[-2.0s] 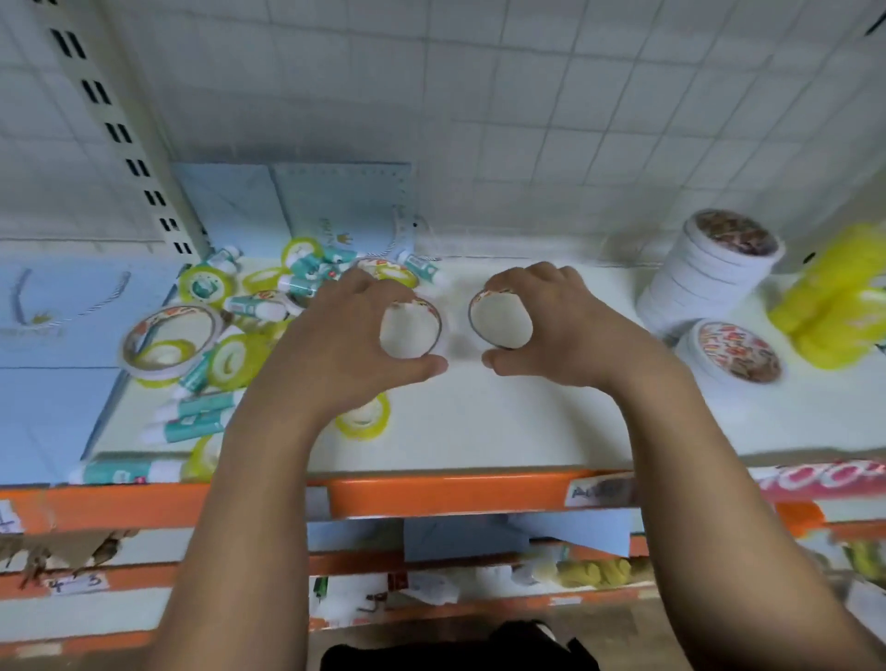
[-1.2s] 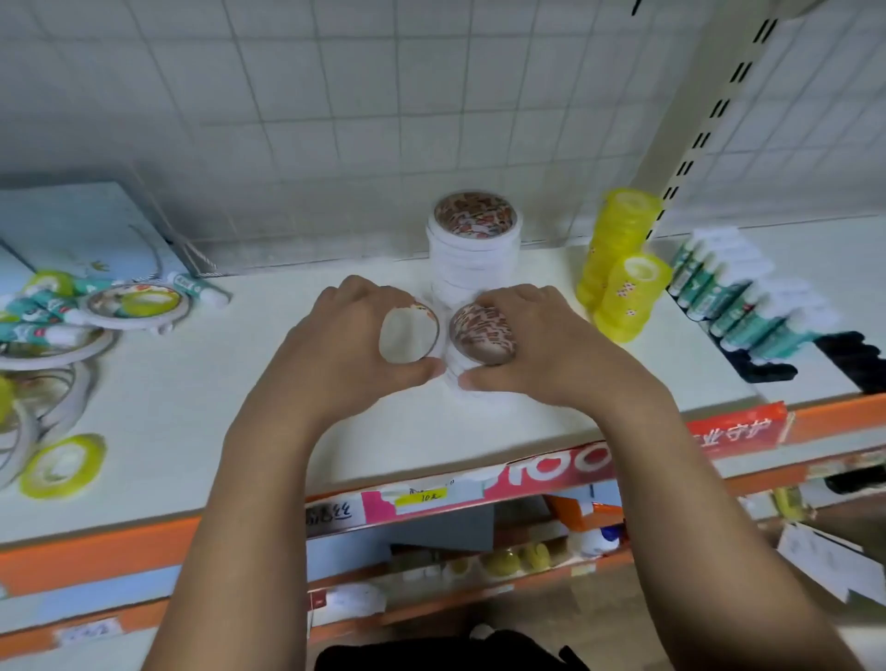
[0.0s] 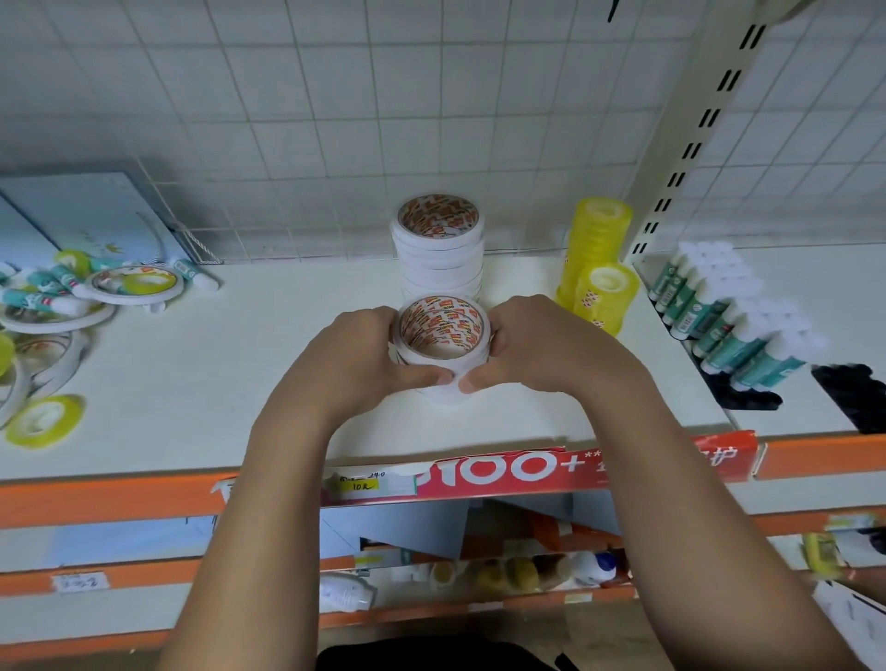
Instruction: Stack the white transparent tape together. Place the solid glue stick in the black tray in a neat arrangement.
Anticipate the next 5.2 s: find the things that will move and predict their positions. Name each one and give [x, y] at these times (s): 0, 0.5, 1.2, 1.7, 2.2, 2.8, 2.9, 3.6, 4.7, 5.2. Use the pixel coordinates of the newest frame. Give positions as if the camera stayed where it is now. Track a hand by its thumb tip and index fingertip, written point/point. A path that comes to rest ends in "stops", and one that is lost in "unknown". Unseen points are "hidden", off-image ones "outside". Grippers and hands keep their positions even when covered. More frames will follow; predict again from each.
green and white glue stick: [53, 302] [53, 302] [53, 302] [53, 302] [64, 301] [45, 300] [37, 289] [303, 322] [728, 417] [765, 420]
green and white glue stick: [192, 274] [192, 274] [192, 274] [192, 274] [192, 274] [192, 275] [188, 276] [412, 328] [760, 411] [761, 399]
left hand: [450, 376]/[418, 332] [437, 391]/[400, 327] [81, 406]/[75, 390] outside [46, 311]/[64, 284] [33, 297]/[52, 283] [29, 292]/[44, 274] [333, 323]/[342, 307] [710, 419]/[709, 404] [736, 404]/[741, 382]
right hand: [457, 389]/[479, 361] [463, 403]/[496, 366] [122, 407]/[151, 392] [88, 345]/[86, 357] [108, 302]/[115, 312] [195, 281]/[200, 264] [188, 289]/[193, 267] [417, 349]/[413, 313] [768, 430]/[747, 403] [759, 410]/[761, 376]

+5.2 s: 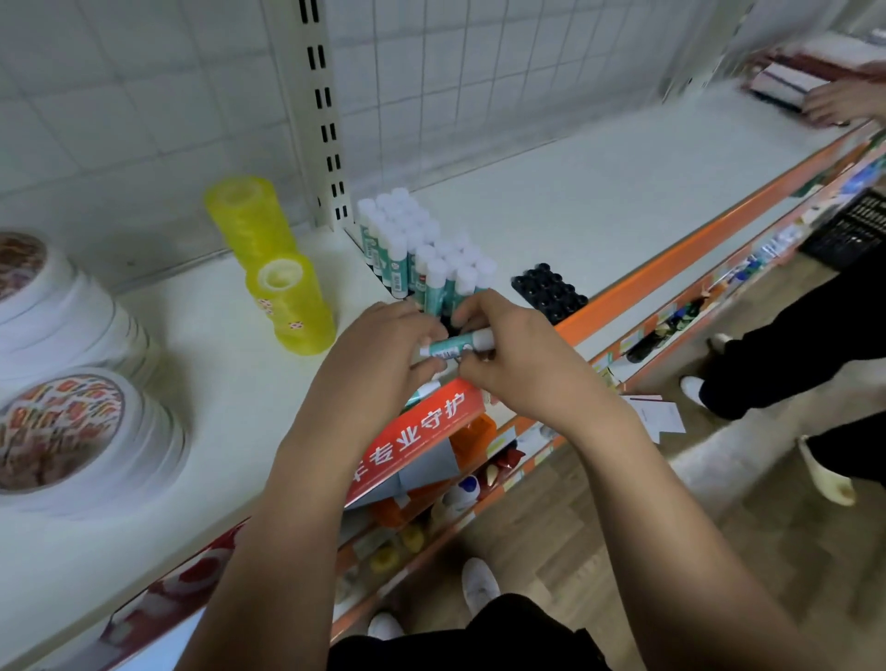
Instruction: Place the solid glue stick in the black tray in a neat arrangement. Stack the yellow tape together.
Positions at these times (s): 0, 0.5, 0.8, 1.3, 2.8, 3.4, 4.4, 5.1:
green and white glue stick: [422, 392] [422, 392] [422, 392] [422, 392] [555, 296] [551, 293] hidden hidden
green and white glue stick: [457, 346] [444, 296] [448, 295] [455, 297] [455, 297] [455, 297] hidden hidden
black glue stick tray: [446, 321] [455, 336] [455, 338] [455, 342] [480, 332] [472, 336] [467, 322] [467, 322]
left hand: [446, 355]/[446, 331] [438, 325]/[428, 317] [447, 324]/[438, 320] [449, 328]/[436, 331] [486, 339]/[496, 328] [489, 331]/[482, 335] [339, 416]/[340, 417] unknown
right hand: [461, 354]/[456, 320] [481, 341]/[467, 337] [478, 346]/[462, 336] [479, 352]/[459, 337] [524, 294]/[520, 275] [508, 295]/[501, 281] [347, 358]/[321, 346] unknown

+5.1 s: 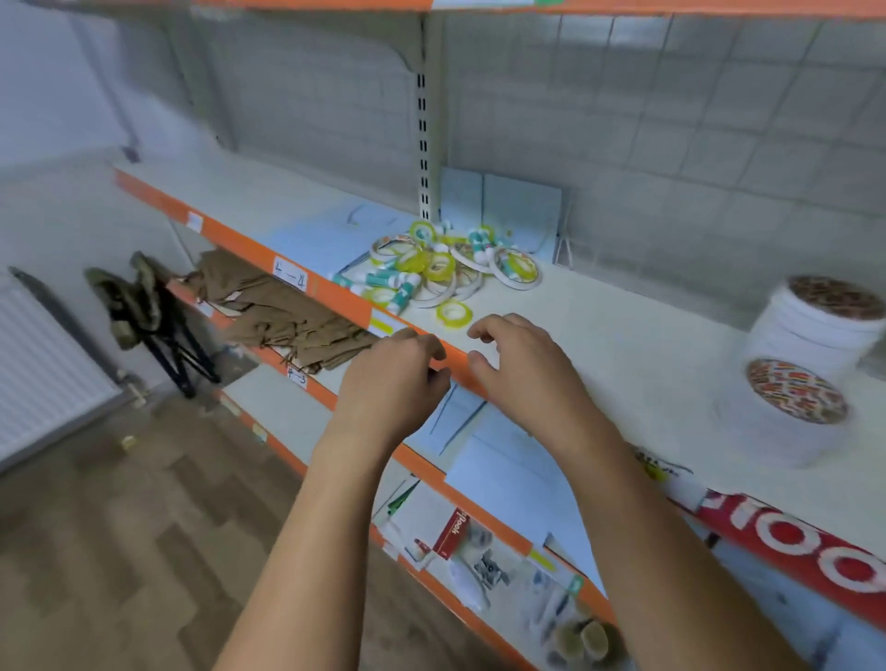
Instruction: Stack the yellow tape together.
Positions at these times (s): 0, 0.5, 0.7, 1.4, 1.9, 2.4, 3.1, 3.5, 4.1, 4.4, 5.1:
yellow tape roll: [415, 261] [415, 261] [415, 261] [400, 249] [448, 260] [640, 385] outside outside outside outside outside
yellow tape roll: [442, 266] [442, 266] [442, 266] [439, 271] [488, 280] [699, 435] outside outside outside outside outside
left hand: [446, 364]/[442, 350] [412, 297]/[412, 289] [407, 276]/[404, 261] [401, 258]/[412, 232] [449, 268]/[465, 244] [640, 403]/[681, 381] outside outside outside outside outside
right hand: [475, 349]/[470, 331] [440, 297]/[436, 284] [435, 281]/[432, 270] [426, 277]/[433, 253] [469, 287]/[487, 264] [664, 434]/[703, 413] outside outside outside outside outside

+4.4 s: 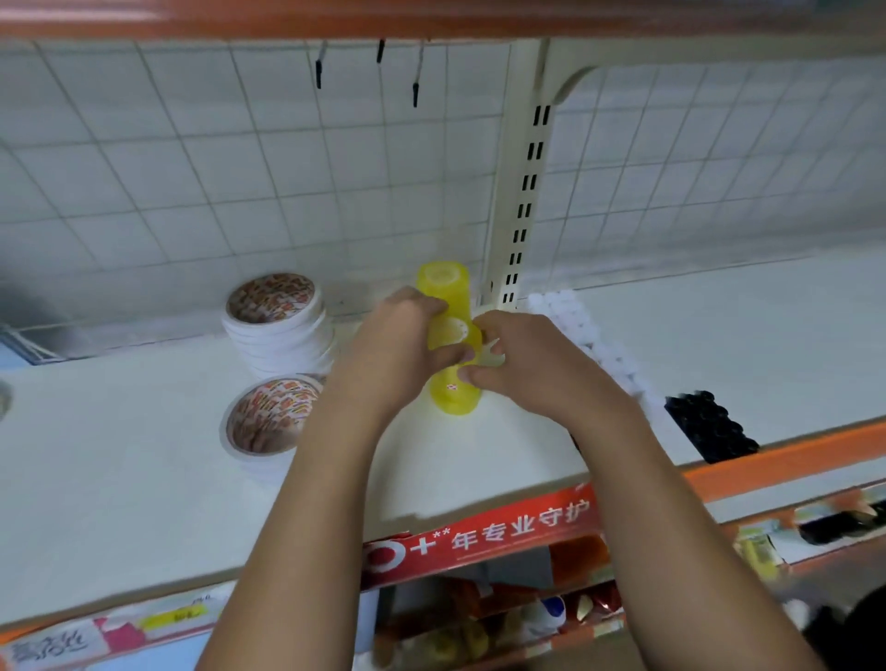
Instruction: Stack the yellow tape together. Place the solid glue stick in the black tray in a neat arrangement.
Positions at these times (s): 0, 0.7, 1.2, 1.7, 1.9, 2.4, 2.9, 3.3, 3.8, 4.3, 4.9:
green and white glue stick: outside outside outside outside outside outside outside outside outside outside [294, 512]
green and white glue stick: outside outside outside outside outside outside outside outside outside outside [377, 521]
left hand: [469, 351]/[445, 306] [453, 353]/[440, 347] [443, 370]/[440, 353] [426, 376]/[413, 350] [372, 400]/[373, 384] outside outside outside outside outside [291, 523]/[317, 490]
right hand: [457, 371]/[471, 342] [461, 368]/[466, 347] [461, 378]/[472, 348] [487, 390]/[493, 376] [416, 420]/[409, 418] outside outside outside outside outside [371, 537]/[358, 511]

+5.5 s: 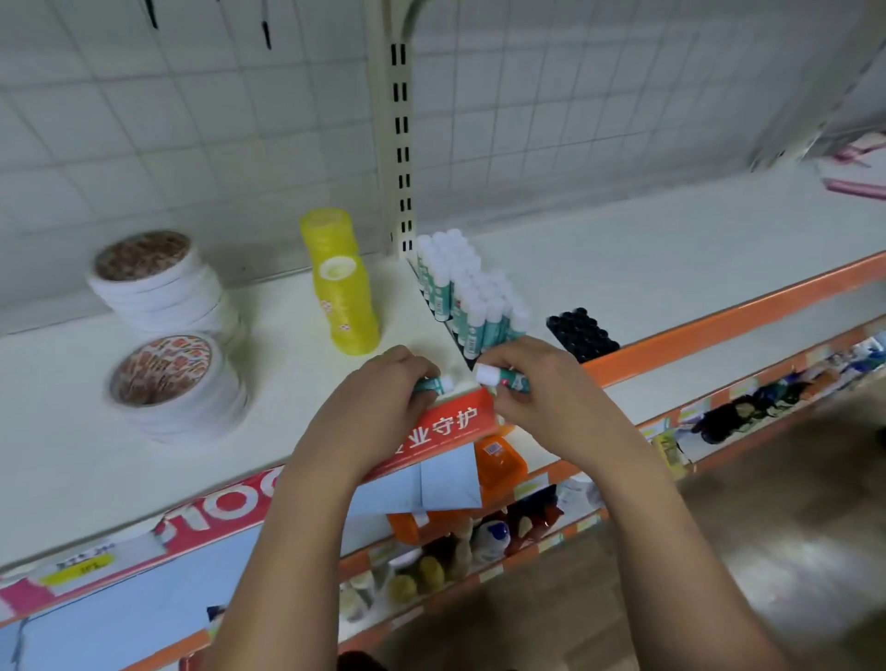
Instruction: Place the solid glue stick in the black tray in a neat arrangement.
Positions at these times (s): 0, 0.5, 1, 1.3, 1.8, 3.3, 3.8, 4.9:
green and white glue stick: [431, 385] [453, 384] [456, 391] hidden hidden [458, 391] [472, 365] [486, 336]
green and white glue stick: [501, 378] [497, 366] [498, 333] [503, 327] [516, 333] [500, 321] stops
black glue stick tray: [471, 354] [471, 354] [471, 354] [487, 362] [490, 364] [474, 342] [474, 342] [496, 357]
left hand: [434, 384]/[441, 365] [457, 383]/[461, 369] [492, 337]/[485, 322] [492, 325]/[493, 306] [499, 329]/[497, 316] [442, 391]/[450, 382] [444, 364]/[433, 352] [477, 323]/[476, 314]
right hand: [499, 387]/[477, 364] [493, 378]/[475, 355] [502, 356]/[506, 348] [515, 348]/[522, 335] [510, 346]/[518, 342] [466, 365]/[459, 357] [490, 371]/[482, 351] [511, 343]/[517, 333]

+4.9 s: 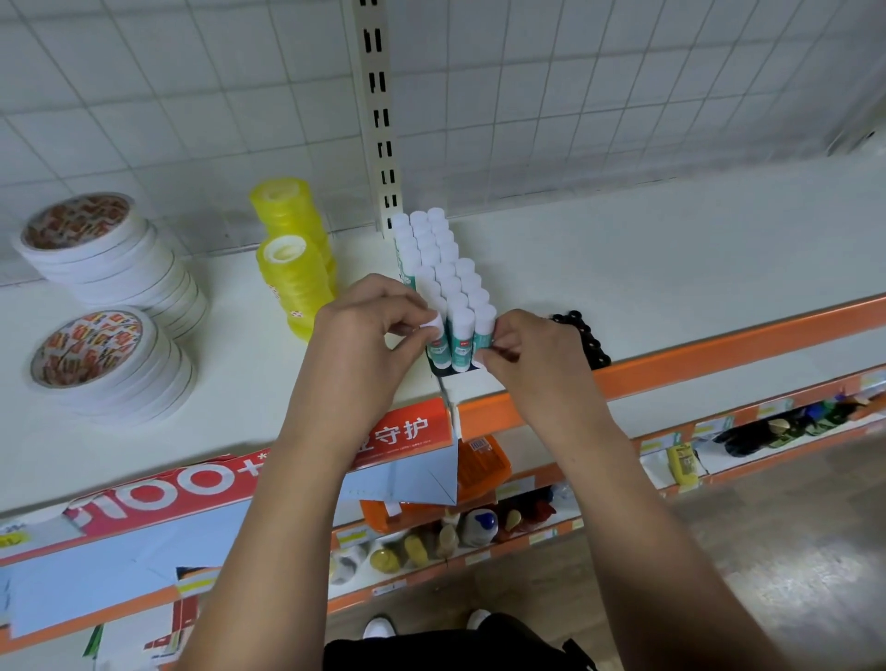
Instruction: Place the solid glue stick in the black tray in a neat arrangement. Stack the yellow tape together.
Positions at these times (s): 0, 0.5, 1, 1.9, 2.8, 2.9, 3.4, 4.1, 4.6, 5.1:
green and white glue stick: [438, 343] [441, 350] [435, 325] [435, 325] hidden hidden hidden hidden hidden hidden
black glue stick tray: [451, 367] [458, 366] [463, 363] [452, 337] hidden hidden hidden hidden hidden hidden
left hand: [430, 327]/[430, 316] [440, 332]/[440, 324] [449, 362]/[438, 290] [435, 342]/[425, 306] outside outside outside outside outside outside
right hand: [481, 348]/[490, 337] [481, 342]/[483, 334] [464, 350]/[469, 317] [458, 333]/[460, 303] outside outside outside outside outside outside

